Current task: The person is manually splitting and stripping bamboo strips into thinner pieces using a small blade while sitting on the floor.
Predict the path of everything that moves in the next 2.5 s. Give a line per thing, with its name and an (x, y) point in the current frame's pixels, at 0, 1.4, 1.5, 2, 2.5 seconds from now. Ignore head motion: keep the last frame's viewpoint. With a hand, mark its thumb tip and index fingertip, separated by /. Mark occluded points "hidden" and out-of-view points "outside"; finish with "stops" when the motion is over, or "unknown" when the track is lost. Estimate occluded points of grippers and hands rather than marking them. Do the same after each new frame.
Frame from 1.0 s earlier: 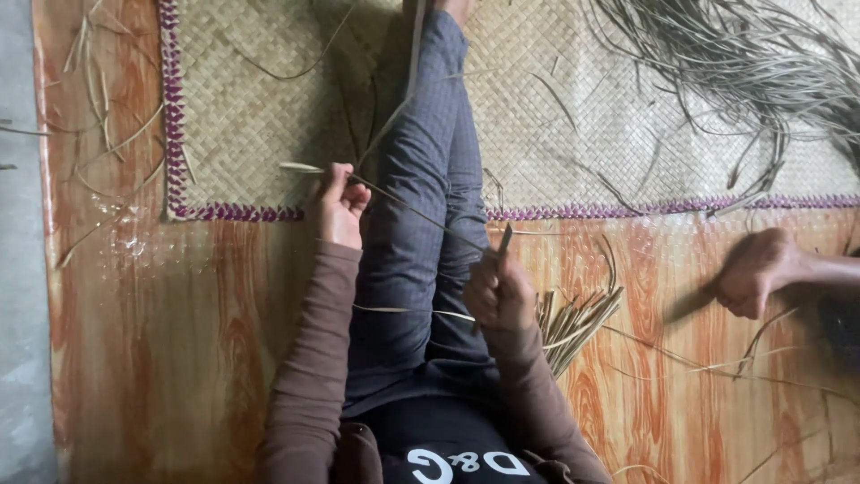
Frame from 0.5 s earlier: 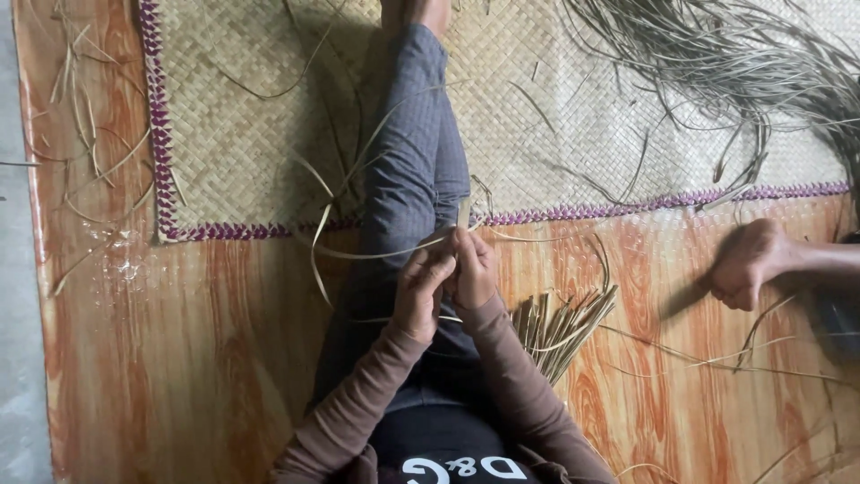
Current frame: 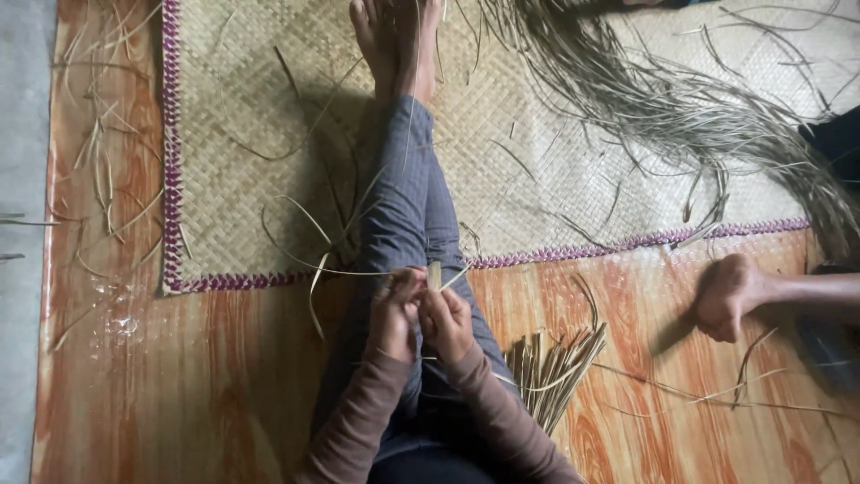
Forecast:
small metal blade: (434, 277) (485, 251) (462, 261) (435, 281) hidden
left hand: (415, 276)/(415, 277) (337, 246)/(343, 238) (387, 268)/(388, 259) (410, 279)/(408, 281) (309, 266)/(320, 274)
right hand: (433, 291)/(426, 316) (490, 260)/(485, 284) (468, 263)/(458, 289) (439, 295)/(431, 322) (461, 313)/(468, 339)

